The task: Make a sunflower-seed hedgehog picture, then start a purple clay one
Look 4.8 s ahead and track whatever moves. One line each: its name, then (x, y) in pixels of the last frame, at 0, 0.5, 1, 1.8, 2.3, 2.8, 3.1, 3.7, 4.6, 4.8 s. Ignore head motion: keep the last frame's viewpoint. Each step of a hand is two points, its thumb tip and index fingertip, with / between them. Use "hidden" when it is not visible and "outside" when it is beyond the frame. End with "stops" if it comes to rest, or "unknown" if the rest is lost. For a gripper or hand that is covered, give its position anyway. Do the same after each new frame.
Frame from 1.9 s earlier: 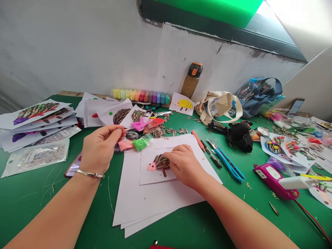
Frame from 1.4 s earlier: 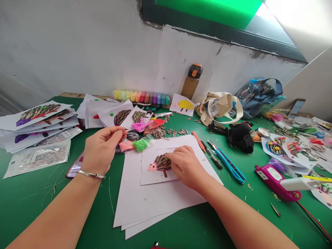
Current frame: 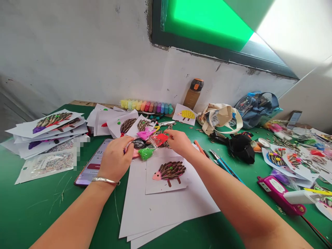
small bag of salmon-pink clay: (135, 154) (138, 155) (130, 146) (143, 138) (163, 164) (167, 172) (167, 176) (164, 183) (165, 181) (165, 190)
small bag of magenta clay: (146, 134) (148, 132) (151, 134) (154, 134) (157, 133) stops
left hand: (132, 144)/(135, 139) (134, 147)/(140, 144) (121, 141)/(126, 136) (141, 141)/(140, 136) (167, 160)/(159, 171) (172, 163)/(171, 165) (173, 166)/(169, 173) (175, 167)/(167, 177) (175, 170)/(171, 175) (179, 178)/(172, 187)
right hand: (170, 139)/(161, 134) (154, 141)/(147, 141) (159, 137)/(155, 143) (147, 139)/(148, 139) (164, 162)/(164, 165) (170, 167)/(173, 170) (170, 168)/(176, 173) (170, 173)/(175, 180) (172, 175)/(170, 162) (170, 180)/(167, 174)

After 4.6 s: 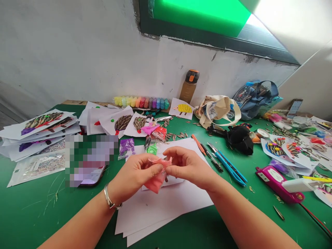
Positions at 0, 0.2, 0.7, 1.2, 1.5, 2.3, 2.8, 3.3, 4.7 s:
small bag of salmon-pink clay: (157, 177) (157, 186) (153, 187) (151, 183) (150, 181) (150, 181) (127, 151) hidden (144, 142)
left hand: (167, 165)/(164, 170) (171, 174)/(165, 183) (170, 170)/(163, 183) (167, 162)/(160, 179) (165, 160)/(161, 174) (165, 159)/(156, 177) (135, 135)/(136, 140) (148, 149)/(139, 133) (152, 145)/(161, 147)
right hand: (165, 171)/(163, 158) (163, 175)/(160, 170) (167, 173)/(166, 175) (163, 166)/(166, 170) (162, 173)/(159, 159) (161, 170)/(167, 175) (181, 140)/(184, 151) (179, 144)/(182, 146) (176, 150)/(168, 142)

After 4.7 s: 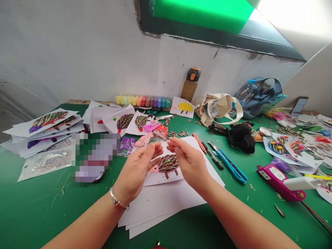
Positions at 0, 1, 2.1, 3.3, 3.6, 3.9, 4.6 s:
tiny piece of salmon-pink clay: hidden hidden (148, 161) (176, 154) (177, 157) stops
left hand: (153, 142)/(161, 145) (137, 135)/(166, 139) (134, 130)/(159, 133) (158, 143)/(159, 148) (157, 144)/(158, 148) (156, 143)/(157, 146) (155, 142)/(155, 146)
right hand: (176, 147)/(168, 139) (143, 197)/(147, 150) (159, 167)/(146, 163) (184, 154)/(175, 159) (186, 157)/(177, 162) (186, 156)/(177, 162) (187, 158)/(178, 164)

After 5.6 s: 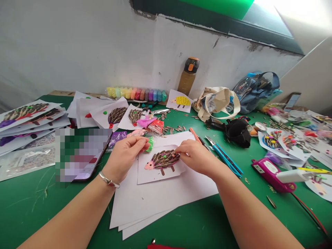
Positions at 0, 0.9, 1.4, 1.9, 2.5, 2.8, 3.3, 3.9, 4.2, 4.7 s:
left hand: (148, 138)/(149, 141) (150, 139)/(149, 140) (152, 142)/(152, 145) (153, 144)/(153, 149) (153, 144)/(152, 149) (153, 144)/(153, 148) (153, 145)/(153, 149) stops
right hand: (182, 153)/(175, 158) (181, 154)/(174, 157) (178, 154)/(177, 160) (175, 153)/(178, 157) (179, 153)/(176, 159) stops

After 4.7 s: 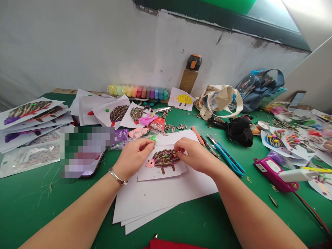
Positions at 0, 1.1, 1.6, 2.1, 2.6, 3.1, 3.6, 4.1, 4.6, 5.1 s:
small bag of red clay: (158, 124) (155, 122) (154, 142) (152, 150) (152, 150) (154, 149) (157, 145) (155, 147) (158, 150) (159, 150)
left hand: (156, 145)/(156, 148) (146, 140)/(149, 141) (154, 140)/(153, 130) (156, 139)/(156, 142) (158, 142)/(153, 149) (160, 144)/(150, 151) (158, 143)/(156, 144) (157, 141)/(156, 142) (158, 144)/(156, 145) (163, 146)/(162, 148)
right hand: (180, 152)/(177, 156) (163, 124)/(160, 126) (166, 139)/(163, 141) (164, 146)/(163, 148) (162, 147)/(168, 152) (167, 142)/(171, 152) (173, 145)/(175, 150) (168, 149)/(171, 154) (165, 150)/(170, 154) (161, 150)/(163, 158)

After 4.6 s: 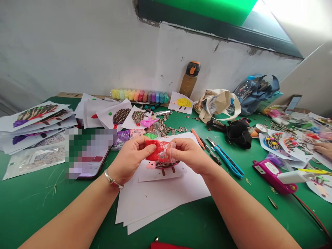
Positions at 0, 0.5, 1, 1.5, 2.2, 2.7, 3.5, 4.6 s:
left hand: (160, 145)/(157, 147) (164, 148)/(163, 149) (167, 151)/(162, 153) (165, 149)/(163, 150) (163, 147)/(161, 148) (164, 147)/(161, 148) (165, 152)/(165, 151) (164, 149)/(163, 148)
right hand: (166, 151)/(171, 156) (163, 151)/(164, 159) (163, 149)/(169, 158) (164, 148)/(162, 155) (165, 151)/(163, 156) (167, 150)/(166, 155) (167, 162)/(171, 165) (164, 154)/(168, 164)

